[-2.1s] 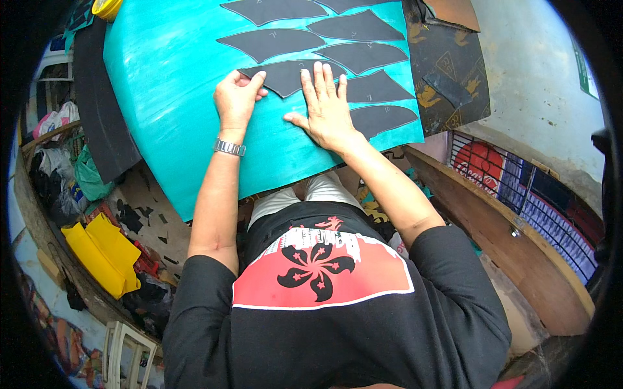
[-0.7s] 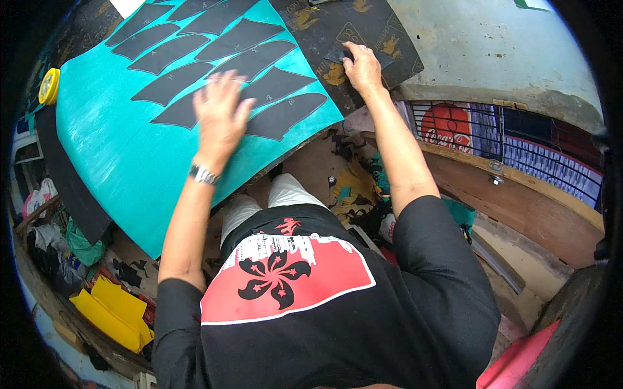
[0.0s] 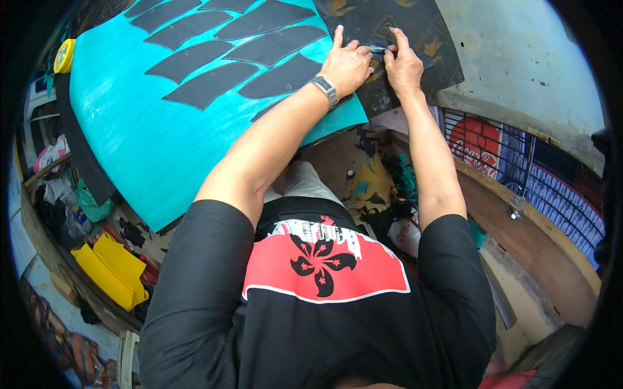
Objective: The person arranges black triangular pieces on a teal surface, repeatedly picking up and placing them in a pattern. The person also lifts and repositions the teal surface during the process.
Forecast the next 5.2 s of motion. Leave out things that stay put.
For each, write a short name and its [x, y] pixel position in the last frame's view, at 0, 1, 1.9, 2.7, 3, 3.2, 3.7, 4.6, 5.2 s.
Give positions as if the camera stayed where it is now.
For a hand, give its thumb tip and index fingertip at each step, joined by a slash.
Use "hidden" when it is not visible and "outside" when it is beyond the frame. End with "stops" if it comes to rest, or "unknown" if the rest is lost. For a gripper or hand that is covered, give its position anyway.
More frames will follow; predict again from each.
black pointed cut piece: [378, 51] [244, 101] [214, 124] [212, 125] [213, 126] [214, 125] [213, 124] [220, 123] [213, 126]
left hand: [366, 69]/[365, 55] [260, 93]/[262, 78] [207, 125]/[202, 128] [198, 123]/[197, 125] [201, 126]/[198, 125] [201, 125]/[198, 126] [201, 125]/[198, 127] [203, 125]/[198, 125] [197, 126]/[190, 129]
right hand: [390, 50]/[393, 28] [283, 87]/[302, 42] [262, 98]/[265, 69] [261, 102]/[264, 72] [260, 104]/[261, 75] [262, 101]/[265, 71] [274, 102]/[274, 67] [247, 120]/[246, 85] [229, 155]/[228, 114]

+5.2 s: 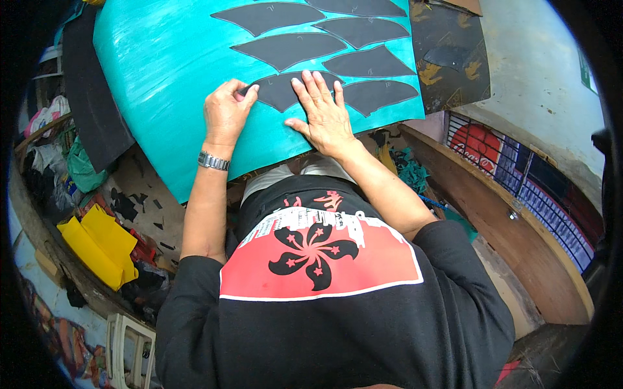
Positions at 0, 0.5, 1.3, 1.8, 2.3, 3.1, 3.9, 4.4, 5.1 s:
black pointed cut piece: [280, 90] [313, 84] [291, 97] stops
black pointed cut piece: [447, 57] [447, 57] [389, 113] [324, 132] [313, 124] [317, 122] [295, 133] [295, 134] [315, 138]
left hand: [254, 88]/[244, 90] [304, 112]/[306, 78] [368, 120]/[364, 78] [290, 127]/[286, 119] [276, 132]/[270, 128] [279, 129]/[273, 125] [265, 140]/[251, 122] [277, 149]/[270, 115] [303, 108]/[294, 74]
right hand: [286, 125]/[295, 82] [373, 70]/[384, 47] [398, 119]/[403, 65] [345, 134]/[348, 94] [343, 116]/[351, 80] [378, 114]/[392, 89] [300, 163]/[296, 117] [305, 156]/[304, 116] [321, 84]/[338, 51]

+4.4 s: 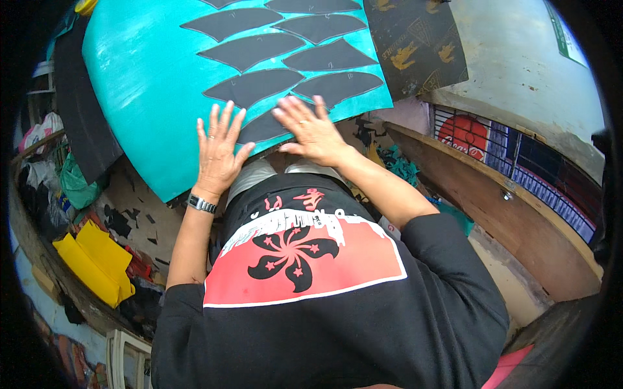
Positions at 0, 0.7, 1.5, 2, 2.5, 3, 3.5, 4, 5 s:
black pointed cut piece: [267, 126] [287, 127] stops
left hand: [252, 144]/[243, 110] [276, 103]/[264, 72] [269, 63]/[253, 34] [280, 73]/[263, 39] [278, 68]/[261, 39] [137, 123]/[138, 111] [146, 227]/[146, 224] [119, 225]/[118, 221] [69, 179]/[70, 178]
right hand: [281, 150]/[276, 110] [291, 78]/[306, 46] outside outside [189, 18]/outside [244, 47]/[253, 16] [185, 69]/[208, 38] [202, 59]/[228, 37] [113, 170]/[119, 169]

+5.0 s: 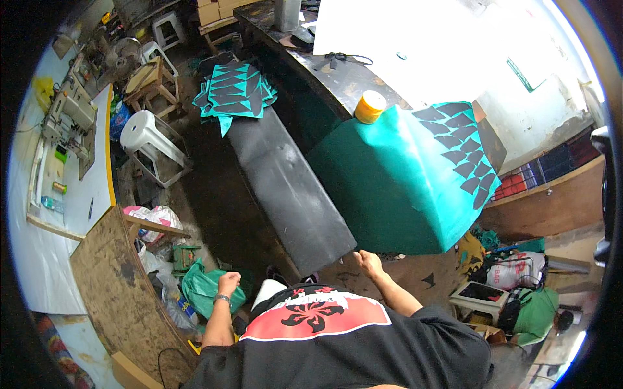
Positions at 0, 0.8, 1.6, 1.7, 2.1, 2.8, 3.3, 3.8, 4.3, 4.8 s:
stack of black cut pieces: [303, 39] [303, 39] [306, 45] [307, 45] [309, 43] [307, 44] [284, 60] [251, 86] [260, 124] [255, 134]
left hand: [239, 274]/[239, 274] [283, 74]/[287, 78] [305, 41]/[295, 49] [306, 43]/[294, 50] [310, 45]/[290, 50] [308, 44]/[295, 48] [278, 40]/[283, 41] [248, 84]/[250, 83] [252, 120]/[257, 125] [245, 134]/[250, 136]
right hand: [356, 255]/[359, 255] [316, 94]/[319, 90] [340, 95]/[352, 93] [340, 95]/[352, 92] [338, 94]/[352, 91] [339, 94]/[352, 91] [341, 86]/[355, 84] [263, 163]/[262, 147] [345, 251]/[345, 259] [380, 144]/[382, 139]

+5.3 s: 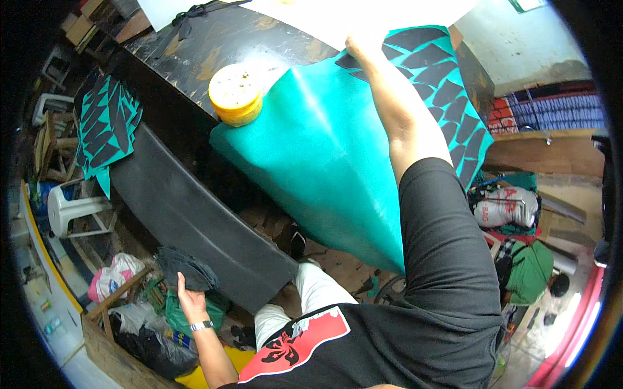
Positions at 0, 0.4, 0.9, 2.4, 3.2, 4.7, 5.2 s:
stack of black cut pieces: [187, 269] [196, 271] [192, 180] [437, 124] [453, 109] [458, 129] [458, 129]
large teal sheet: [350, 146] [350, 146] [350, 146] [350, 146] [379, 141] [405, 160] [394, 151]
left hand: [176, 272]/[182, 266] [188, 277]/[194, 269] [175, 202]/[190, 182] [405, 153]/[402, 132] [382, 190]/[386, 159] [426, 173]/[419, 151] [432, 153]/[425, 132]
right hand: [345, 27]/[353, 14] [336, 27]/[347, 12] [294, 82]/[303, 53] [446, 135]/[460, 113] [443, 120]/[454, 108] [434, 184]/[441, 158] [455, 143]/[467, 118]

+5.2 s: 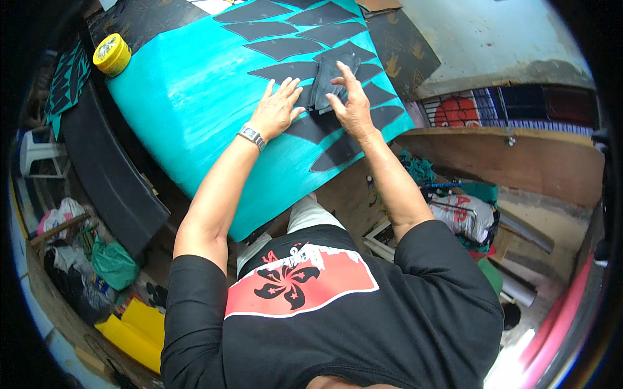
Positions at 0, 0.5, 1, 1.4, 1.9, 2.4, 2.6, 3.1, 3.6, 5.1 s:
stack of black cut pieces: [331, 82] [334, 74] [327, 85] [335, 75] [334, 74] [334, 84] [326, 90] [324, 96] [332, 86] hidden
black leaf-shaped cut piece: hidden hidden hidden hidden hidden [323, 94] [289, 72] [307, 62] [224, 78] [176, 46]
left hand: [302, 111]/[299, 89] [304, 74]/[298, 54] [304, 76]/[299, 55] [336, 98]/[333, 83] [337, 95]/[330, 86] [322, 79]/[319, 80] [274, 67]/[274, 66] [294, 79]/[293, 74] [212, 81]/[215, 72] [157, 57]/[152, 61]
right hand: [327, 98]/[339, 65] [312, 108]/[314, 70] [321, 90]/[316, 62] [353, 64]/[351, 42] [351, 70]/[353, 49] [343, 87]/[346, 61] [340, 92]/[346, 58] [311, 78]/[331, 34] [341, 88]/[365, 47] [206, 32]/[213, 13]

